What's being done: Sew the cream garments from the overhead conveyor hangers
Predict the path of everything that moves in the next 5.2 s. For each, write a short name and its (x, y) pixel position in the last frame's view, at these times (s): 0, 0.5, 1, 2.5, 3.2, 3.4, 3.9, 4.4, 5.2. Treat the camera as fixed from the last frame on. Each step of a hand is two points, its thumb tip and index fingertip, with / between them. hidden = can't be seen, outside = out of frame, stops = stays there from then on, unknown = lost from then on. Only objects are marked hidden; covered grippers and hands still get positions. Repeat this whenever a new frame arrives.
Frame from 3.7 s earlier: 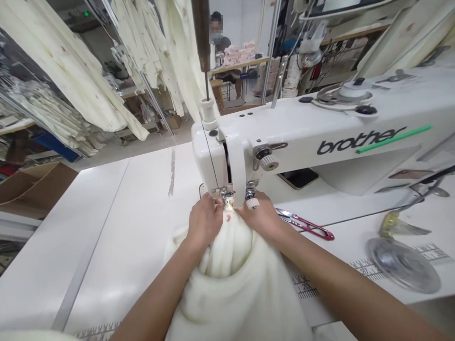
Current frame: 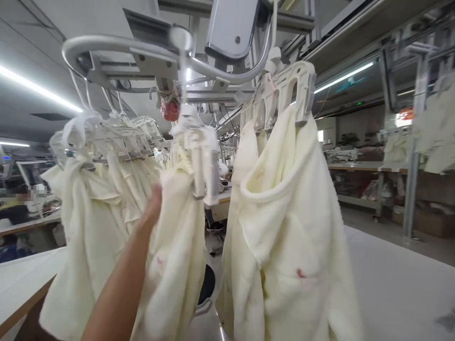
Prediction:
cream fleece garment: hidden (237, 258) (289, 279) hidden hidden hidden hidden hidden hidden

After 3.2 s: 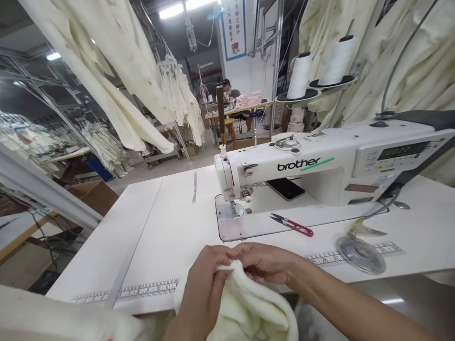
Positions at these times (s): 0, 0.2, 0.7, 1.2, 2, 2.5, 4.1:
cream fleece garment: (245, 305) (240, 300) (240, 299) (242, 293) (247, 282) (247, 288) (247, 284)
left hand: (222, 264)/(229, 266) (216, 253)/(220, 254) (231, 240)/(233, 234) (229, 214)/(231, 218) (228, 210)/(231, 212) (229, 208)/(230, 209) (228, 206)/(230, 205)
right hand: (230, 266)/(232, 268) (230, 249)/(232, 260) (242, 239)/(231, 244) (240, 213)/(242, 217) (246, 209)/(245, 212) (245, 207)/(245, 210) (247, 203)/(246, 203)

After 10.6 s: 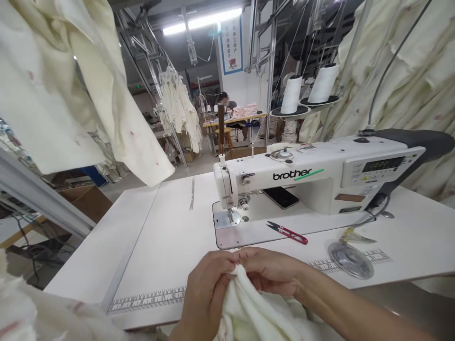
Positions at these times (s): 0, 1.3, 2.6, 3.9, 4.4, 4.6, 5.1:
cream fleece garment: (259, 311) (250, 290) (245, 272) (248, 278) (246, 274) (246, 275) (247, 265)
red thread snips: (288, 232) (288, 232) (288, 232) (288, 232) (288, 232) (288, 232) (280, 227)
left hand: (224, 268)/(235, 271) (232, 238)/(232, 242) (227, 216)/(229, 219) (225, 213)/(226, 211) (226, 214)/(226, 215) stops
right hand: (228, 266)/(232, 272) (244, 240)/(238, 244) (244, 218)/(242, 219) (240, 213)/(241, 217) (243, 208)/(243, 209) (243, 209)/(243, 210) (257, 217)/(259, 217)

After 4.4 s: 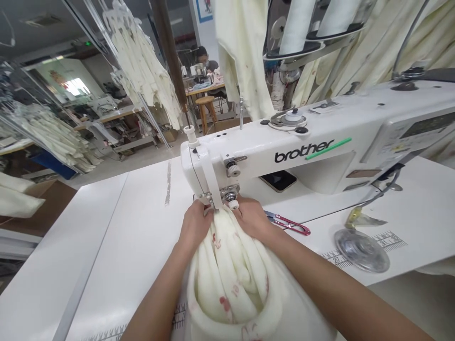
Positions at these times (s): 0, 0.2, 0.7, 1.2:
cream fleece garment: (238, 284) (238, 285) (239, 269) (233, 330)
red thread snips: (288, 224) (288, 224) (281, 226) (269, 230)
left hand: (210, 208)/(210, 209) (209, 210)/(210, 210) (212, 212)/(212, 212) (193, 256)/(193, 254)
right hand: (230, 199)/(230, 199) (230, 200)/(230, 200) (248, 211)/(251, 209) (265, 234)/(272, 238)

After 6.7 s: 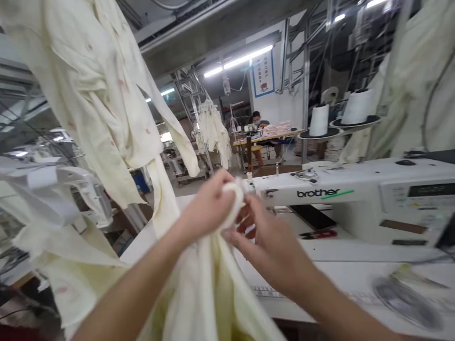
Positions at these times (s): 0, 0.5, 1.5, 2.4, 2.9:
cream fleece garment: (206, 279) (276, 296) (263, 293) (261, 284) (267, 287)
right hand: (239, 233)/(243, 210) (282, 256)/(275, 260) (262, 261)/(265, 265) (263, 234)/(266, 240) (267, 233)/(268, 236)

